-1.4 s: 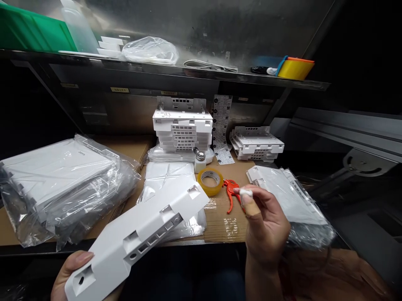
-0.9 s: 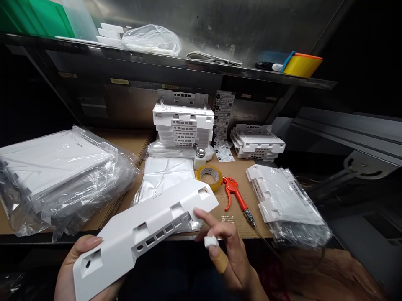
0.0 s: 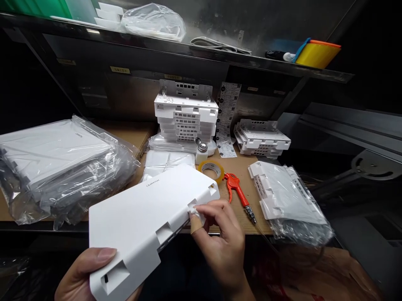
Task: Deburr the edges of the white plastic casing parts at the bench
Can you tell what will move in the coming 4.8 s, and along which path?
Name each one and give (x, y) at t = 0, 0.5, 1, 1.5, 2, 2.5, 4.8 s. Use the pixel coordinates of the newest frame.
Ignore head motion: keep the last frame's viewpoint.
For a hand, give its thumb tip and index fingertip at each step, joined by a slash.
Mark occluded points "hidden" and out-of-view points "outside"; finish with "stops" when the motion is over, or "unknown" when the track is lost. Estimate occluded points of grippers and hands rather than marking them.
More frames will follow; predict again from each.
white plastic router casing: (150, 219) (148, 221) (153, 223) (165, 218) (166, 212) (169, 207) (176, 229)
small white wiping pad: (193, 211) (193, 211) (196, 212) (210, 213) (172, 242) (145, 244) (246, 202)
left hand: (112, 256)/(105, 207) (114, 251)/(111, 211) (115, 252)/(118, 206) (127, 224)/(134, 202) (140, 204)/(153, 189) (146, 206)/(159, 189) (117, 231)/(133, 209)
right hand: (197, 217)/(193, 212) (197, 218)/(192, 213) (203, 216)/(198, 213) (210, 220)/(213, 208) (175, 243)/(172, 242) (155, 247)/(145, 249) (244, 206)/(237, 201)

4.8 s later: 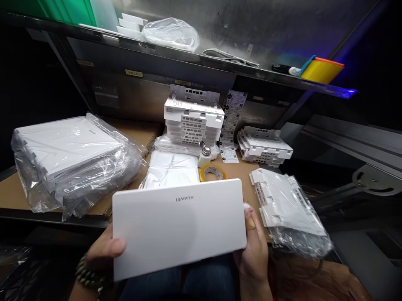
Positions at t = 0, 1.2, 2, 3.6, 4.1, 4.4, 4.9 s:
white plastic router casing: (180, 227) (189, 203) (176, 204) hidden hidden hidden (176, 245)
small white wiping pad: (247, 207) (257, 209) hidden (235, 211) (238, 196) (234, 199) (178, 220)
left hand: (126, 225)/(141, 205) (93, 204)/(136, 177) (157, 188)/(176, 180) unknown
right hand: (246, 210)/(238, 205) (262, 207)/(244, 222) (156, 263)/(149, 257) (239, 217)/(236, 212) (240, 201)/(237, 196) (239, 204)/(237, 199) (188, 224)/(186, 216)

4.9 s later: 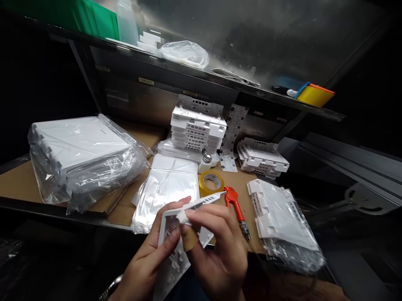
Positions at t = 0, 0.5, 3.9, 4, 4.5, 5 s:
white plastic router casing: (178, 242) (176, 245) (176, 267) (208, 256) (246, 246) (232, 249)
small white wiping pad: (183, 217) (191, 200) (215, 183) stops
left hand: (178, 223)/(178, 200) (175, 219)/(171, 196) (163, 220)/(161, 224) (177, 219)/(173, 222) (174, 215)/(169, 204) (179, 206)/(173, 196)
right hand: (191, 222)/(192, 214) (200, 207)/(197, 200) (236, 250)/(211, 244) (256, 255)/(233, 245) (298, 267)/(270, 246) (279, 260)/(255, 244)

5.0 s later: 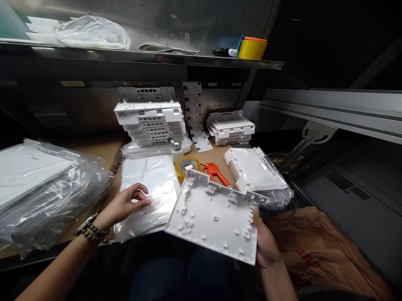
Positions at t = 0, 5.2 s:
white plastic router casing: (215, 217) (0, 179)
clear plastic bag: (148, 192) (13, 181)
right hand: (251, 209)/(234, 204) (212, 207)/(206, 195)

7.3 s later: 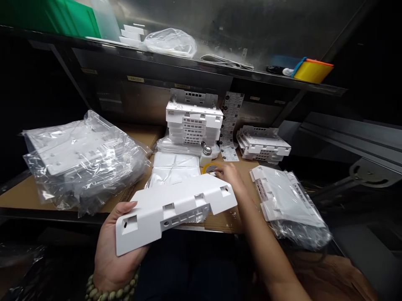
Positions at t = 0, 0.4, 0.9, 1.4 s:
small white wiping pad: (219, 170) (219, 169) (199, 210) (205, 212)
white plastic router casing: (176, 209) (166, 205) (158, 208) (164, 211)
left hand: (140, 206)/(149, 191) (129, 210)/(134, 188) (135, 223)/(128, 198) (130, 220)/(131, 198)
right hand: (214, 168)/(215, 171) (217, 168)/(222, 171) (199, 216)/(200, 208) (205, 217)/(207, 210)

